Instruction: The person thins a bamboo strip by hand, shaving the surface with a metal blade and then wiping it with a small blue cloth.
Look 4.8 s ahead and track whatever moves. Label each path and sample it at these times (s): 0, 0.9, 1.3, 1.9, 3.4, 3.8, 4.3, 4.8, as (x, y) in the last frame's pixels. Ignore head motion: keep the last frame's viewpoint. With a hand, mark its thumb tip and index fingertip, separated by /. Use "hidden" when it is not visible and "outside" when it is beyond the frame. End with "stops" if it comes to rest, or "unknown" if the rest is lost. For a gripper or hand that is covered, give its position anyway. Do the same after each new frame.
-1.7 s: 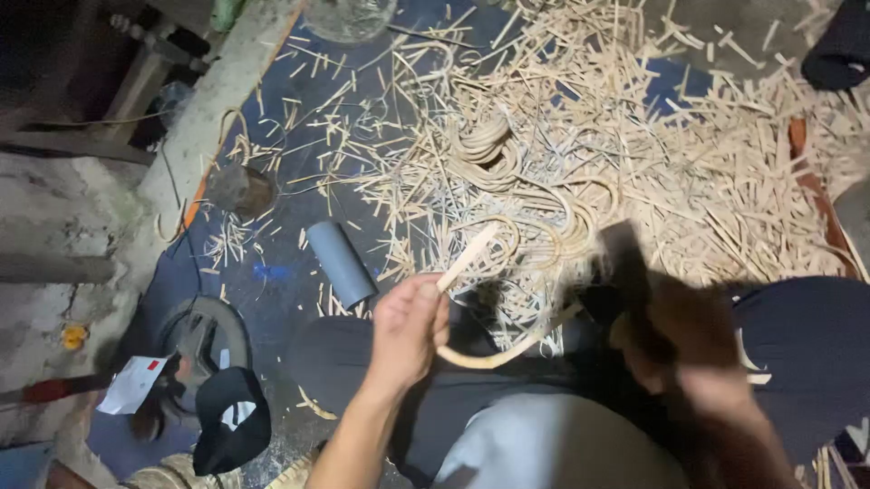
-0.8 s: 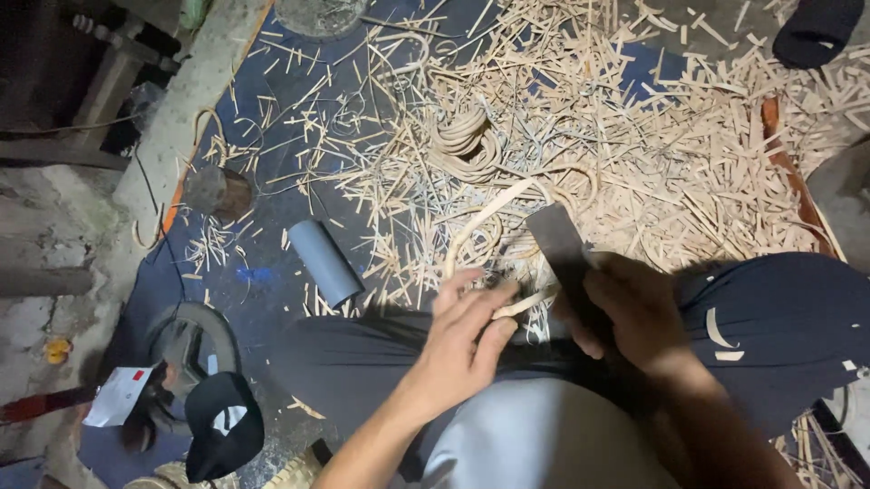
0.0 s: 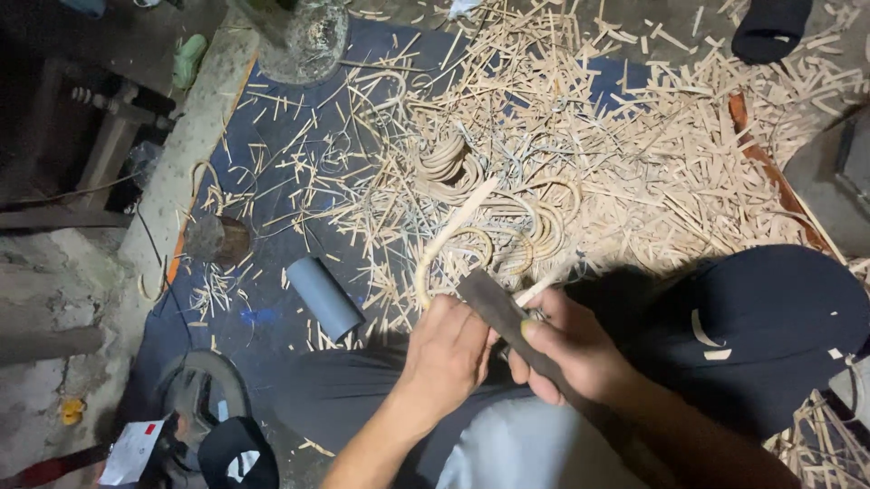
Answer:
dark metal blade knife: (514, 326) (699, 263) (512, 335) (501, 345) (503, 347) (498, 340) (669, 260) (507, 333)
U-shaped bamboo strip: (432, 315) (304, 407) (404, 335) (400, 352) (394, 344) (396, 349) (324, 401) (391, 362)
left hand: (496, 329)/(495, 315) (379, 402)/(375, 390) (473, 354)/(473, 343) (473, 378)/(473, 355) (465, 355)/(463, 334) (472, 371)/(469, 348) (409, 408)/(401, 392) (466, 385)/(465, 361)
right hand: (533, 329)/(515, 318) (657, 294)/(645, 277) (534, 342)/(507, 326) (532, 346)/(506, 352) (525, 352)/(496, 331) (525, 341)/(502, 335) (620, 291)/(599, 280) (535, 340)/(524, 347)

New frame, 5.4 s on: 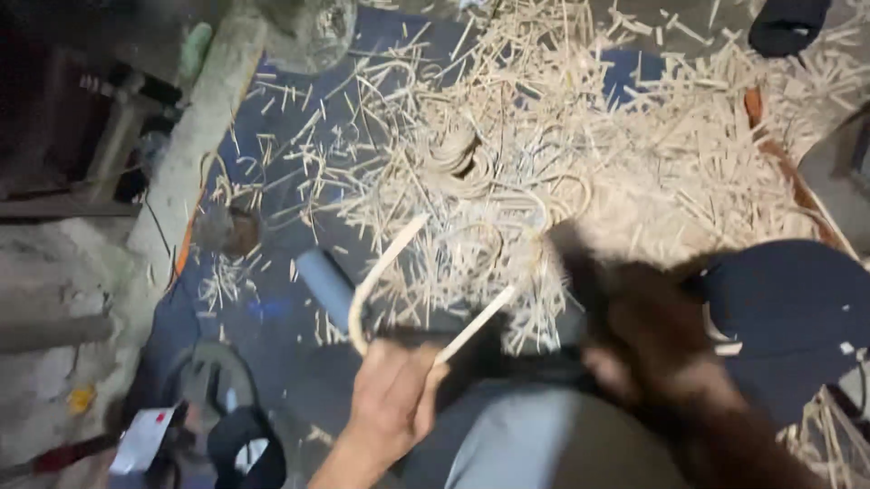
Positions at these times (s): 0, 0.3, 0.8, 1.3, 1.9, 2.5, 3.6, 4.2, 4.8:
dark metal blade knife: (585, 283) (497, 342) (510, 333) (535, 307) (507, 327) (504, 331) (514, 327) (511, 321) (572, 270)
U-shaped bamboo strip: (366, 352) (414, 341) (408, 347) (373, 340) (386, 358) (383, 357) (382, 360) (375, 355) (367, 349)
left hand: (438, 371)/(435, 359) (488, 360)/(489, 342) (479, 373)/(482, 348) (447, 361)/(448, 346) (460, 385)/(458, 357) (460, 376)/(458, 357) (458, 388)/(456, 363) (456, 378)/(453, 355) (443, 366)/(443, 351)
right hand: (617, 323)/(594, 321) (526, 349)/(509, 357) (538, 339)/(526, 349) (553, 324)/(534, 306) (532, 332)/(525, 337) (533, 337)/(522, 329) (546, 325)/(532, 327) (540, 326)/(519, 337) (598, 290)/(579, 314)

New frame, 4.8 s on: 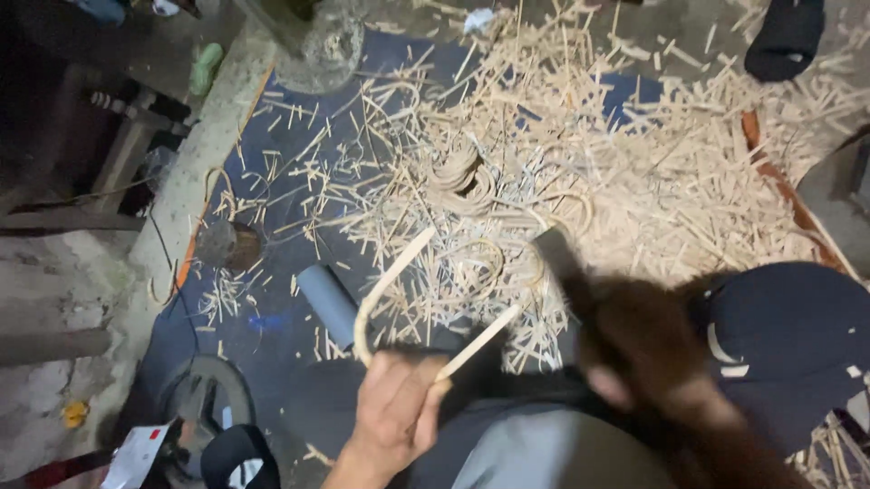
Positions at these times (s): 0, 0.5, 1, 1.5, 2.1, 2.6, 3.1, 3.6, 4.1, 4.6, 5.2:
dark metal blade knife: (574, 285) (514, 324) (613, 264) (609, 249) (610, 239) (612, 231) (614, 259) (583, 286) (544, 290) (519, 333) (505, 354)
U-shaped bamboo strip: (367, 360) (390, 352) (292, 354) hidden hidden hidden hidden hidden hidden hidden hidden
U-shaped bamboo strip: (493, 250) (493, 250) (493, 250) (493, 250) (470, 227) (458, 241) (412, 239) (415, 276) (445, 363) (470, 386) (477, 388)
left hand: (442, 379)/(442, 364) (468, 375)/(465, 352) (362, 349)/(359, 352) (307, 419)/(303, 430) (476, 244)/(460, 240) (473, 286)/(463, 275) (454, 259)/(454, 247) (470, 308)/(480, 290) (465, 332)/(485, 296) (487, 333)/(505, 333) (483, 343)/(495, 360)
right hand: (599, 306)/(580, 329) (548, 332)/(542, 349) (631, 276)/(612, 268) (620, 251)/(604, 254) (625, 249)/(617, 257) (629, 246)/(613, 255) (626, 268)/(617, 263) (583, 289)/(569, 305) (559, 294)/(552, 325) (538, 343)/(525, 348) (530, 357)/(507, 331)

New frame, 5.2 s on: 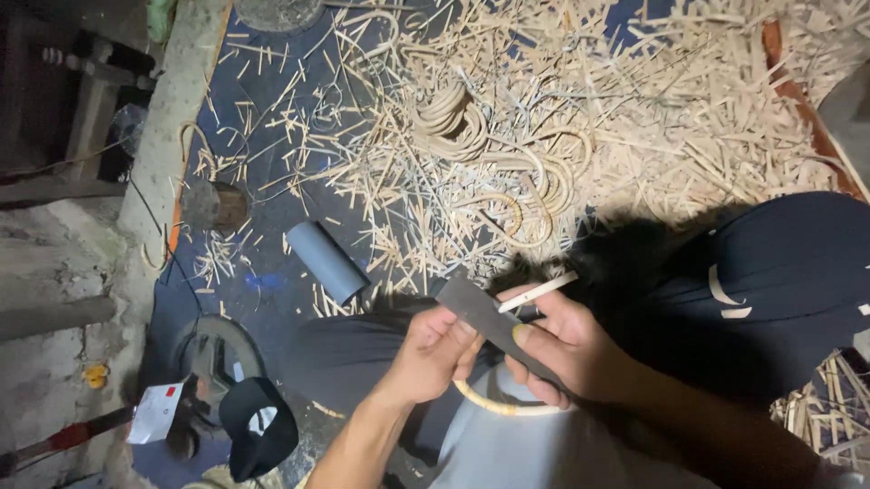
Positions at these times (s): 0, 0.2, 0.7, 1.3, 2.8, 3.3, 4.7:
dark metal blade knife: (496, 329) (517, 302) (513, 310) (649, 243) (516, 309) (518, 308) (565, 258)
U-shaped bamboo strip: (459, 378) (452, 386) (467, 378) (419, 434) (452, 404) (447, 416) (345, 377)
left hand: (473, 317)/(486, 334) (461, 331)/(486, 319) (473, 315)/(490, 319) (422, 361)/(444, 344) (456, 347)/(481, 331) (449, 346)/(473, 331) (359, 286)/(375, 262)
right hand: (523, 332)/(499, 303) (540, 311)/(523, 312) (542, 324)/(530, 327) (622, 274)/(602, 282) (548, 318)/(533, 320) (543, 315)/(534, 300) (595, 269)/(572, 286)

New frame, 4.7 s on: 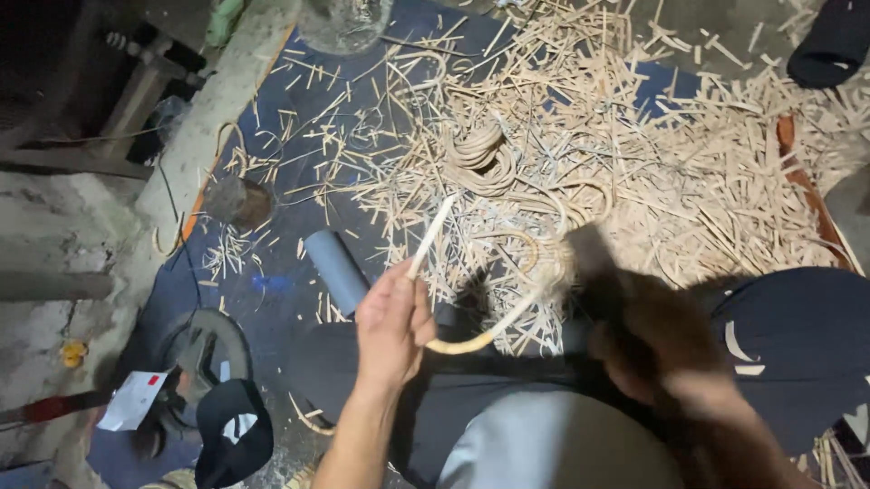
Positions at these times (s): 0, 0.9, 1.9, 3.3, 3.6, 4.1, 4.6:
dark metal blade knife: (602, 285) (570, 286) (539, 317) (546, 312) (558, 308) (538, 328) (607, 270)
U-shaped bamboo strip: (424, 340) (474, 301) (461, 297) (436, 314) (428, 328) (429, 324) (409, 325)
left hand: (402, 281)/(418, 262) (526, 323)/(541, 309) (531, 323)/(526, 315) (510, 345)/(512, 319) (497, 360)/(501, 331) (504, 356)/(503, 333) (483, 356)/(484, 332)
right hand: (632, 299)/(606, 313) (597, 298)/(572, 318) (564, 327)/(540, 327) (571, 319)/(558, 320) (584, 313)/(570, 316) (563, 334)/(558, 351) (618, 312)/(607, 301)

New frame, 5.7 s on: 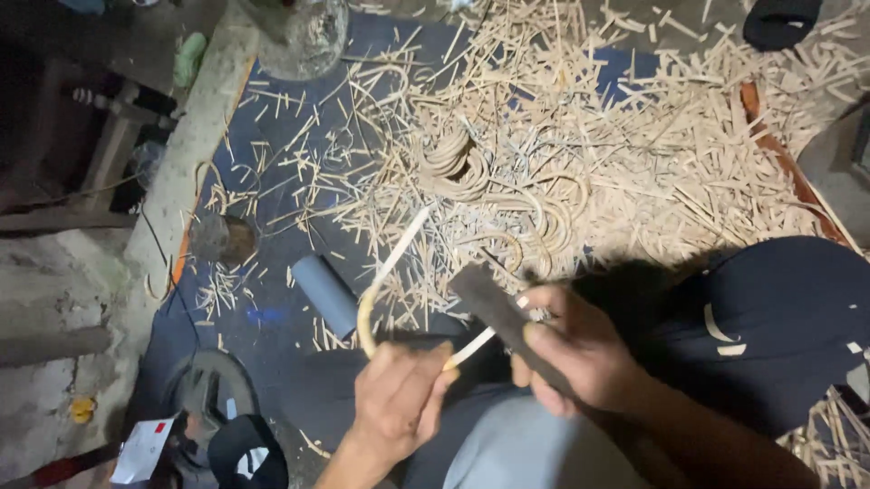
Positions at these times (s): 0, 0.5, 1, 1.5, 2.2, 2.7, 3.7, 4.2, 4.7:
dark metal blade knife: (508, 322) (594, 254) (500, 313) (509, 308) (663, 213) (651, 205) (653, 235) (535, 279) (517, 311)
U-shaped bamboo strip: (371, 352) (345, 365) (372, 347) (366, 351) (181, 407) hidden hidden hidden hidden
U-shaped bamboo strip: hidden hidden hidden hidden hidden hidden (467, 259) (457, 354) (460, 379)
left hand: (451, 367)/(447, 347) (435, 376)/(427, 355) (452, 367)/(446, 341) (446, 366)/(441, 344) (232, 373)/(232, 367) (252, 336)/(235, 334) (470, 247)/(467, 239) (471, 326)/(487, 303) (471, 327)/(493, 328)
right hand: (540, 330)/(524, 306) (616, 268)/(601, 300) (529, 319)/(521, 317) (535, 319)/(519, 307) (676, 222)/(659, 229) (660, 221)/(652, 217) (669, 242)/(644, 274) (553, 285)/(544, 304) (533, 319)/(527, 336)

